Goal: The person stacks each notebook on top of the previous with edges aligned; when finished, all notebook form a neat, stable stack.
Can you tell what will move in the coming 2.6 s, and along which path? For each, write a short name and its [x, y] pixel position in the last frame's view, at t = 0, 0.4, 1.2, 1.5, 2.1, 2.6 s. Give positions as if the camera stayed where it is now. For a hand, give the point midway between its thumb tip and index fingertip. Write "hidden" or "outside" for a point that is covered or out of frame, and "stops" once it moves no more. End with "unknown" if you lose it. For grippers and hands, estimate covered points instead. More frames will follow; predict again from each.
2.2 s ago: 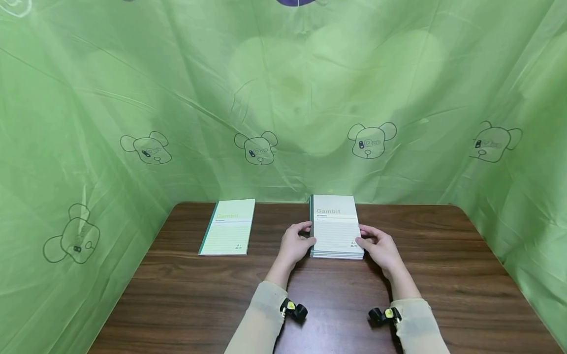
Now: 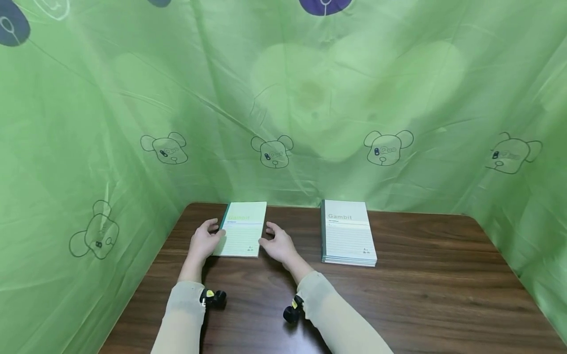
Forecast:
light green notebook: [241, 229] [242, 229] [245, 230] [250, 231] [262, 217] [292, 212]
left hand: [217, 226] [220, 228] [224, 234] [228, 236] [237, 222] [266, 217]
right hand: [261, 231] [258, 236] [263, 236] [268, 238] [283, 226] [314, 225]

